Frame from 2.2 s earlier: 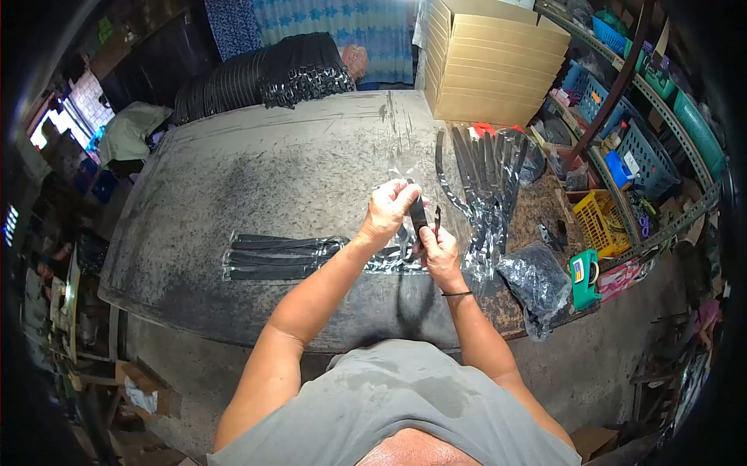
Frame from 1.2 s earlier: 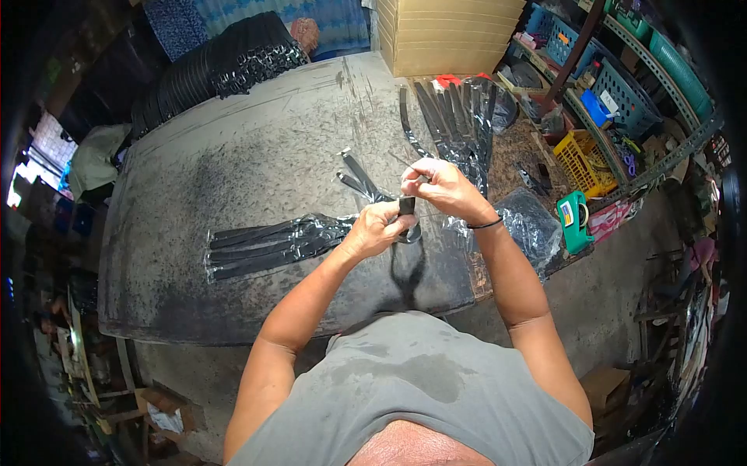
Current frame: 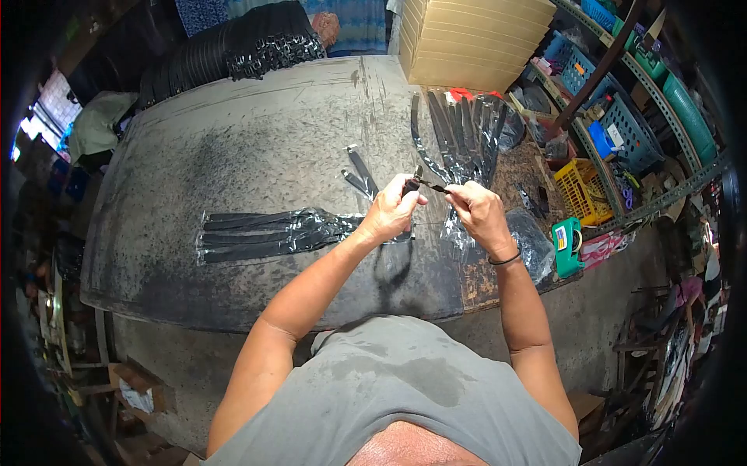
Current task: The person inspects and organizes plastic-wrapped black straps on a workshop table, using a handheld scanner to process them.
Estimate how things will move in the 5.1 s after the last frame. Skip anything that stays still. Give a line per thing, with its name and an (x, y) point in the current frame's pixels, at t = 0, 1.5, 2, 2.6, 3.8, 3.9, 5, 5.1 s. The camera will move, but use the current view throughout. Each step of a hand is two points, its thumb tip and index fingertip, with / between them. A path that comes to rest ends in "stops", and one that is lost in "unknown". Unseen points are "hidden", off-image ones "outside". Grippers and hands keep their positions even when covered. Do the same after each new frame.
plastic-wrapped black strap: (399, 233) (394, 222) (394, 217) (396, 220) (391, 206) stops
short black strap tab: (438, 188) (437, 242) (446, 223) (449, 229) (444, 220) (443, 225) (449, 201) (449, 195)
left hand: (416, 193)/(419, 185) (430, 247)/(430, 242) (428, 231)/(429, 231) (431, 241)/(431, 239) (433, 229)/(430, 214) (430, 234)/(429, 221) (434, 232)/(438, 234) (434, 230)/(439, 226)
right hand: (452, 198)/(452, 189) (448, 202)/(443, 216) (458, 210)/(455, 219) (448, 226)/(445, 235) (447, 215)/(440, 223) (445, 218)/(443, 222) (454, 185)/(466, 188) (455, 176)/(464, 182)

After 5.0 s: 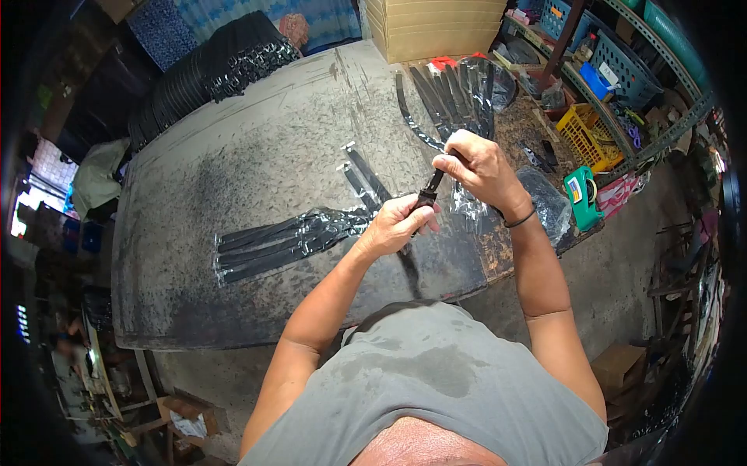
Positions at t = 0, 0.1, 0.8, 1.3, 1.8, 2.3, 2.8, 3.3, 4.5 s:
plastic-wrapped black strap: (385, 198) (384, 198) (394, 248) (395, 253) (408, 235) (414, 226) (412, 217) (452, 207) (385, 227)
short black strap tab: (438, 177) (437, 171) (437, 177) (436, 181) (435, 170) (438, 161) (463, 131) (524, 146) (518, 88)
left hand: (432, 212)/(437, 213) (432, 210)/(438, 203) (433, 192)/(429, 177) (430, 192)/(427, 181) (427, 200)/(435, 198) (424, 170)/(438, 175) (446, 173)/(454, 173) (459, 246)/(478, 226) (289, 307)/(295, 295)
right hand: (439, 160)/(454, 159) (439, 150)/(450, 154) (442, 157)/(447, 161) (443, 165)/(450, 171) (432, 148)/(444, 154) (428, 170)/(436, 167) (467, 150)/(475, 113) (511, 138)/(513, 135) (519, 75)/(517, 70)

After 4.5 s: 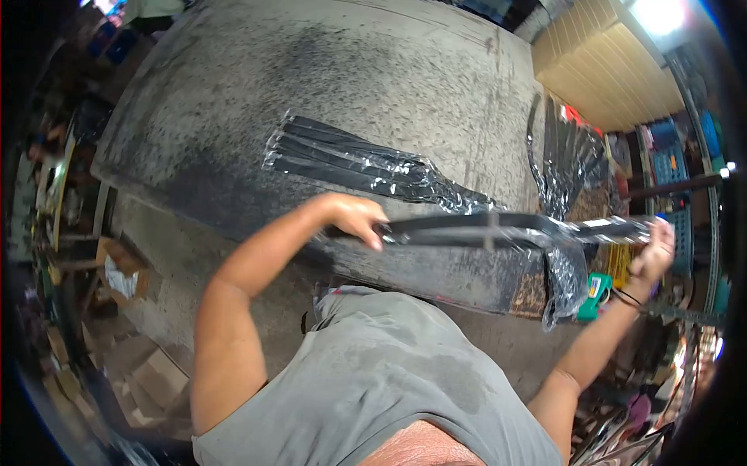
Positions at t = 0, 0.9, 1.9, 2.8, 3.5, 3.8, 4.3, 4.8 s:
plastic-wrapped black strap: (496, 230) (391, 185) (394, 167) stops
plastic-wrapped black strap: hidden hidden hidden (580, 212) (596, 207) (613, 188) (554, 262) (553, 260)
short black strap tab: hidden hidden hidden (557, 328) (572, 356) (559, 342) (598, 276) (589, 253)
left hand: (374, 252)/(375, 237) (308, 166)/(288, 124) (323, 216)/(311, 191) (558, 234)/(559, 233) (586, 201)/(586, 195) (597, 181)/(591, 178) (555, 251)/(556, 241) (554, 246)/(551, 233)
right hand: (656, 222)/(657, 217) (490, 210)/(510, 202) (517, 327)/(520, 326) (559, 330)/(563, 323) (579, 351)/(576, 347) (571, 335)/(566, 326) (598, 273)/(599, 271) (592, 253)/(596, 250)

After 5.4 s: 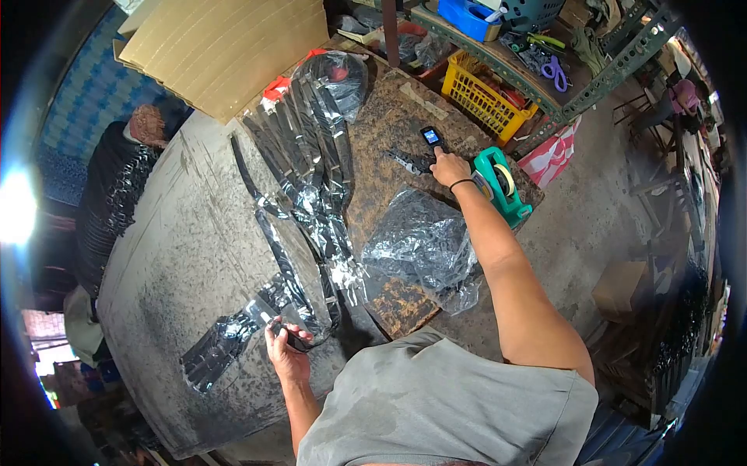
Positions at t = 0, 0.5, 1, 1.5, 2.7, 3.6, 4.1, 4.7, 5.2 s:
plastic-wrapped black strap: (315, 326) (305, 322) (277, 343) (260, 360) (270, 361) (246, 365) (253, 358) (250, 364) (259, 378)
short black strap tab: hidden hidden (305, 343) (284, 357) (231, 354) (242, 360) (248, 374) (257, 386) (285, 380)
left hand: (281, 331)/(277, 319) (280, 315)/(284, 307) (248, 328)/(252, 315) (232, 343)/(235, 335) (278, 372)/(284, 366) (252, 372)/(260, 362) (250, 358)/(249, 340) (276, 376)/(282, 369) (278, 397)/(289, 389)
right hand: (434, 166)/(440, 152) (402, 214)/(403, 220) (292, 352)/(291, 345) (272, 364)/(275, 361) (225, 360)/(232, 353) (230, 361)/(241, 362) (255, 380)/(260, 375) (257, 386)/(258, 383) (265, 363)/(275, 366)

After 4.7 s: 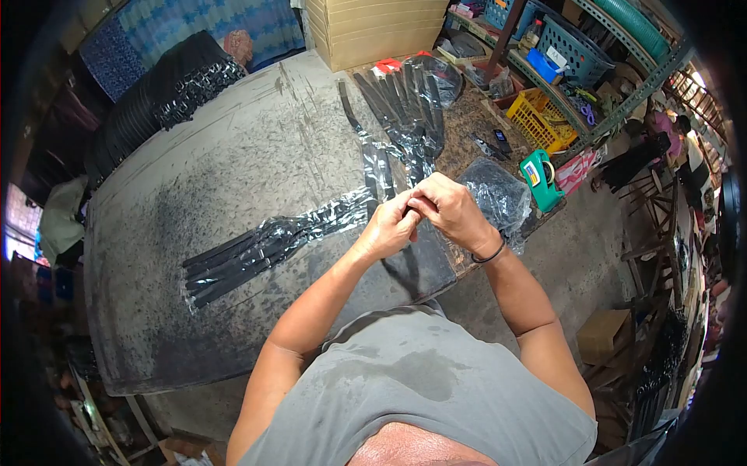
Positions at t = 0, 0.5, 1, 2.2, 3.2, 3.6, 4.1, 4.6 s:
plastic-wrapped black strap: (390, 198) (396, 213) (392, 207) (389, 200) (387, 189) (382, 188) (389, 216) (402, 228)
short black strap tab: (416, 200) (421, 222) (420, 206) (424, 204) (428, 197) (417, 199) (421, 196) (420, 179)
left hand: (420, 209)/(426, 206) (416, 232)/(419, 235) (407, 226)/(410, 223) (412, 227)/(406, 210) (412, 218)/(407, 201) (406, 210)/(401, 198) (414, 219)/(405, 197) (414, 199)/(418, 202)
right hand: (416, 201)/(422, 195) (417, 192)/(414, 207) (408, 200)/(412, 214) (413, 204)/(416, 211) (419, 192)/(426, 203) (415, 188)/(422, 205) (430, 177)/(434, 191) (418, 163)/(426, 167)

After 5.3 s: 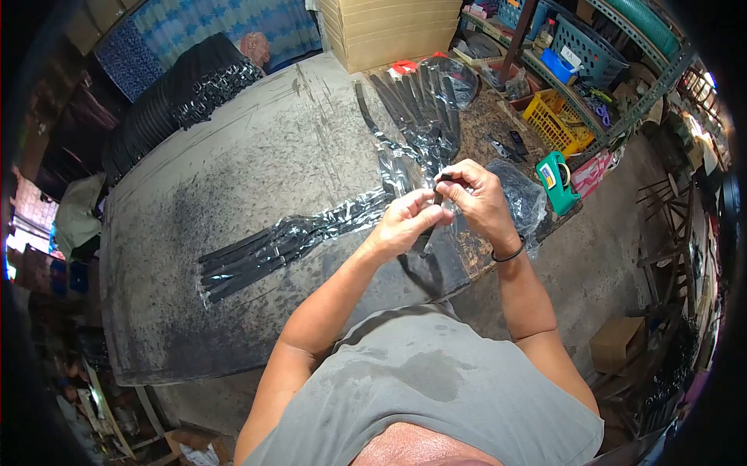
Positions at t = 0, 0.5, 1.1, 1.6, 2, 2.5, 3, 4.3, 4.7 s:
plastic-wrapped black strap: (423, 236) (435, 219) (560, 292) (485, 263) (349, 263) (297, 266) (300, 253) stops
short black strap tab: (445, 181) (461, 180) (684, 216) (648, 153) hidden hidden hidden hidden hidden
left hand: (434, 200)/(444, 201) (450, 224)/(454, 219) (452, 342)/(477, 333) (392, 326)/(398, 319) (278, 320)/(274, 306) (222, 301)/(216, 292) (234, 301)/(208, 288) (432, 199)/(436, 194) (435, 181)/(443, 178)
right hand: (443, 186)/(441, 178) (454, 190)/(450, 171) (702, 211)/(707, 185) (671, 136)/(669, 130) (491, 164)/(491, 156) (400, 209)/(402, 204) (375, 248)/(378, 235) (518, 243)/(522, 244) (525, 243)/(527, 239)

